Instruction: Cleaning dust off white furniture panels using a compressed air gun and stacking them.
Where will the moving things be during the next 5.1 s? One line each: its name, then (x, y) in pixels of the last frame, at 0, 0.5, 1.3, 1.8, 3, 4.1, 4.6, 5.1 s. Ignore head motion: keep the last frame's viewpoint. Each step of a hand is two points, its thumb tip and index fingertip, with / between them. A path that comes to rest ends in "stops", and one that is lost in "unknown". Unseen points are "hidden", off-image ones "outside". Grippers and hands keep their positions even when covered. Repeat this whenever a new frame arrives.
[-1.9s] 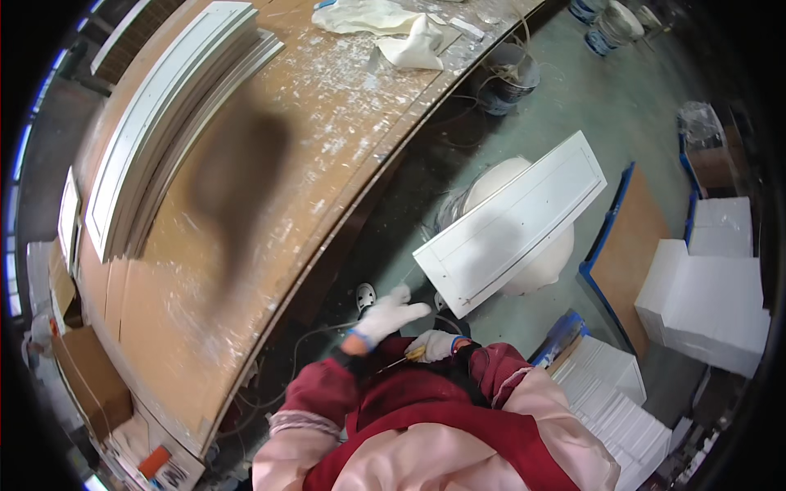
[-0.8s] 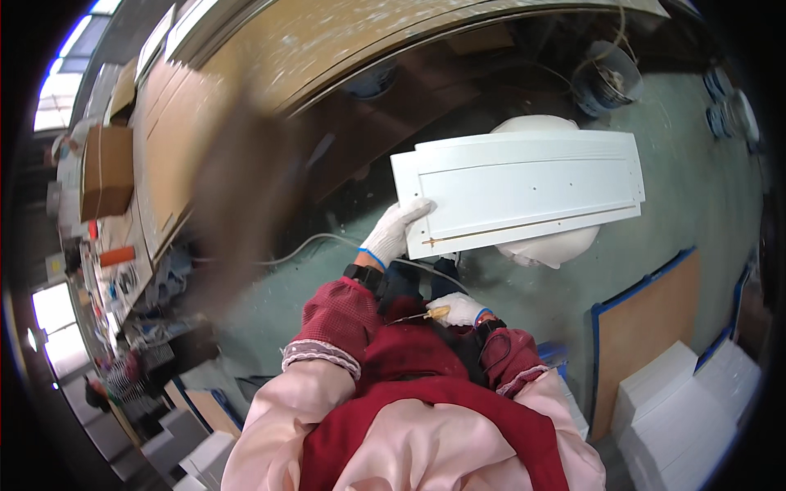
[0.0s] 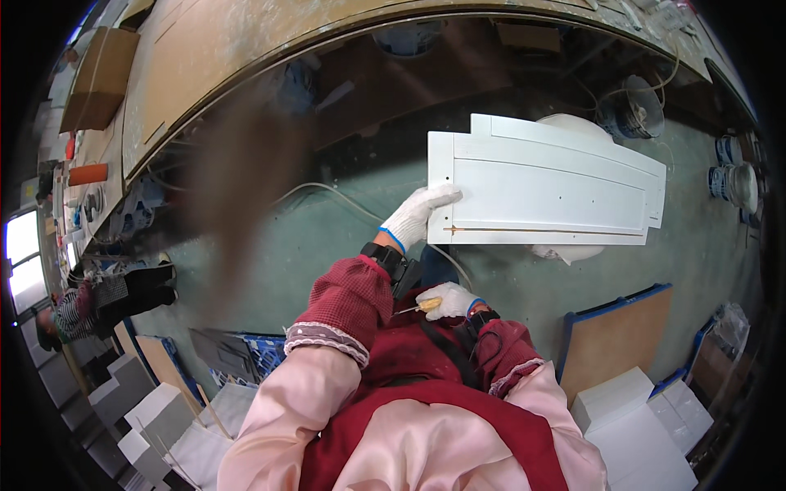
white panel with brown groove: (547, 191) (461, 217) (241, 393) (278, 409) (380, 384) (279, 412) (263, 398) (220, 386)
air gun with yellow handle: (425, 306) (412, 309) (365, 283) (303, 289) (349, 313) (363, 229) (316, 286) (263, 329)
left hand: (452, 190)/(460, 188) (365, 247)/(373, 227) (278, 441)/(274, 432) (304, 444)/(303, 436) (390, 440)/(385, 425) (302, 429)/(299, 421) (288, 408)/(287, 401) (251, 388)/(251, 383)
right hand: (427, 319)/(418, 301) (414, 323)/(405, 304) (370, 302)/(362, 297) (314, 293)/(308, 287) (355, 305)/(352, 298) (379, 248)/(375, 241) (330, 296)/(316, 289) (274, 338)/(261, 325)

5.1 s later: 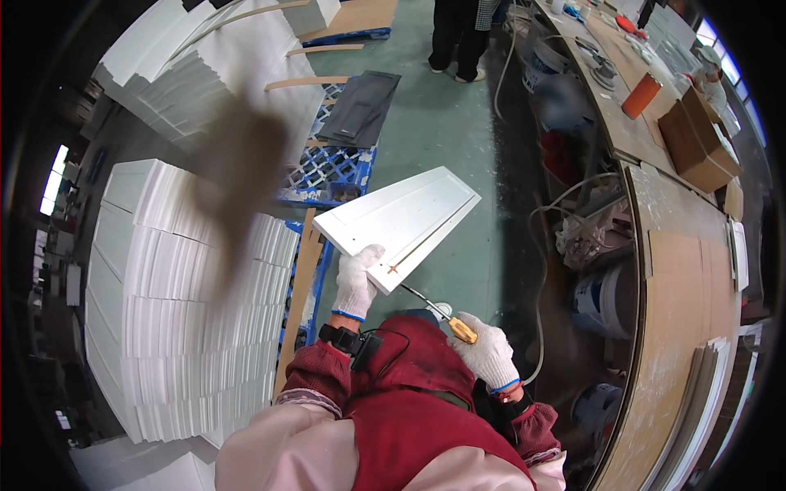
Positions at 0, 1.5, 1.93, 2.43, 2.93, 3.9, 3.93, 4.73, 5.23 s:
white panel with brown groove: (399, 221) (427, 190) (433, 193) (434, 193) (432, 192) (434, 235) (435, 236) (447, 266) (497, 328)
air gun with yellow handle: (457, 325) (471, 275) (470, 271) (464, 270) (472, 300) (476, 363) (476, 365) (448, 404) (446, 404)
left hand: (373, 245)/(375, 238) (394, 209)/(399, 206) (397, 207)/(402, 206) (394, 211)/(402, 207) (397, 203)/(402, 200) (415, 217)/(415, 215) (416, 219)/(416, 217) (420, 251)/(420, 248) (379, 266)/(388, 259)
right hand: (448, 342)/(459, 318) (464, 291)/(471, 274) (463, 288)/(470, 271) (459, 285)/(465, 274) (465, 316)/(469, 298) (463, 370)/(469, 359) (463, 372)/(469, 360) (434, 405)/(441, 394) (433, 406)/(440, 395)

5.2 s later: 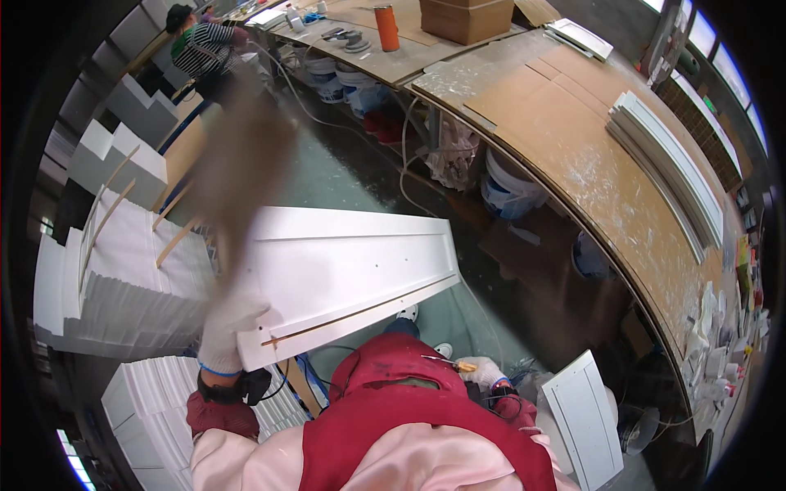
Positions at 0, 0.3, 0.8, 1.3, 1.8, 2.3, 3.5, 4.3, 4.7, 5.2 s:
white panel with brown groove: (346, 275) (405, 298) (603, 259) (688, 179) (673, 171) (682, 167) stops
white furniture panel: (585, 420) (585, 420) (585, 420) (585, 420) (585, 420) (585, 420) (597, 420) (362, 266) (333, 302) (349, 336)
air gun with yellow handle: (463, 366) (461, 363) (489, 375) (515, 374) (519, 352) (514, 344) (452, 413) (428, 334) (438, 309) (457, 309)
left hand: (251, 303)/(257, 297) (213, 319)/(218, 304) (476, 199)/(490, 180) (665, 112)/(667, 121) (620, 88)/(621, 92) (611, 257)/(609, 264) (569, 355)/(572, 352) (311, 284)/(314, 273) (281, 323)/(279, 308) (307, 376)/(320, 358)
right hand: (455, 376)/(454, 364) (451, 375)/(452, 361) (472, 379)/(476, 370) (502, 368)/(504, 365) (514, 339)/(511, 340) (504, 335)/(504, 335) (441, 416)/(452, 400) (421, 350)/(424, 332) (434, 323)/(435, 319) (457, 327)/(453, 318)

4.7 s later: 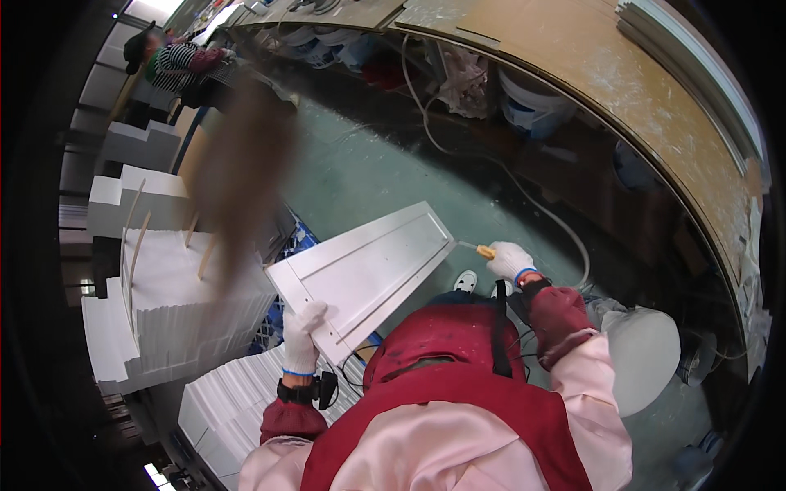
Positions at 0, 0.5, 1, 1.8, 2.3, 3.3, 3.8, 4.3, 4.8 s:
white furniture panel: (366, 273) (391, 304) (422, 318) (433, 260) (651, 165) (707, 69) (699, 67) (696, 64) (687, 65)
air gun with yellow handle: (483, 250) (501, 250) (496, 301) (559, 288) (579, 325) (635, 393) (636, 401) hidden hidden
left hand: (318, 308)/(314, 292) (354, 358)/(364, 336) (376, 353)/(397, 346) (370, 271)/(371, 248) (363, 104)/(378, 98) outside outside (618, 1)/outside (613, 28)/(605, 24)
right hand: (481, 267)/(482, 262) (505, 271)/(499, 260) (508, 308)/(507, 302) (542, 295)/(543, 289) (567, 318)/(572, 315) (630, 379)/(625, 395) (628, 379)/(619, 389) (659, 371)/(651, 388) (730, 181)/(725, 183)

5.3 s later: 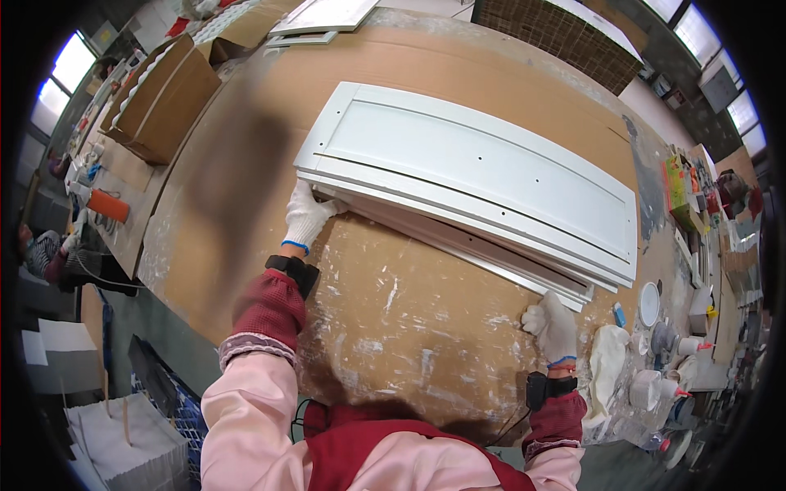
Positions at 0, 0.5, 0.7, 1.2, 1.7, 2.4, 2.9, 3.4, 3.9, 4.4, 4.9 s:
white furniture panel: (481, 172) (487, 150) (498, 128) (532, 109) (548, 109) stops
air gun with yellow handle: hidden hidden hidden hidden hidden hidden hidden (378, 465) (335, 460) (316, 482) (378, 443)
stack of white panels: (461, 230) (468, 205) (477, 179) (515, 152) stops
left hand: (339, 203)/(312, 178) (360, 188)/(337, 167) (369, 170)/(348, 144) (383, 125)/(365, 104) (548, 230)/(534, 232) (567, 185)/(562, 188) outside/(446, 486) (412, 459)/(417, 455) (338, 448)/(342, 455) (313, 477)/(344, 481) (369, 455)/(383, 439)
right hand: (549, 293)/(538, 300) (559, 267)/(551, 272) (562, 243)/(555, 247) (567, 222)/(561, 223) (575, 283)/(566, 278) (563, 422)/(562, 407) (547, 477)/(551, 466) outside/(510, 485) outside outside (302, 474)/(300, 473)

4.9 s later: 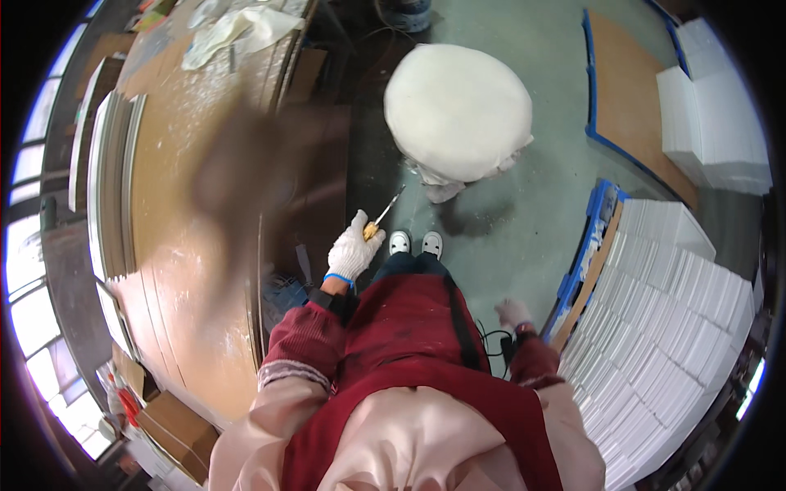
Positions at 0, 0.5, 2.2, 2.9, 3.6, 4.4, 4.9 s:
air gun with yellow handle: (372, 227) (339, 283) (159, 283) hidden hidden hidden hidden
left hand: (379, 239)/(361, 223) (348, 292)/(342, 271) (229, 307)/(216, 302) (285, 280)/(246, 266) (529, 74)/(502, 47) (705, 176)/(702, 170) (710, 228)/(707, 224)
right hand: (495, 308)/(497, 310) (496, 310)/(499, 315) (255, 304)/(246, 286) (511, 352)/(513, 351) (587, 274)/(586, 275) (657, 225)/(648, 224) (658, 223)/(652, 225)

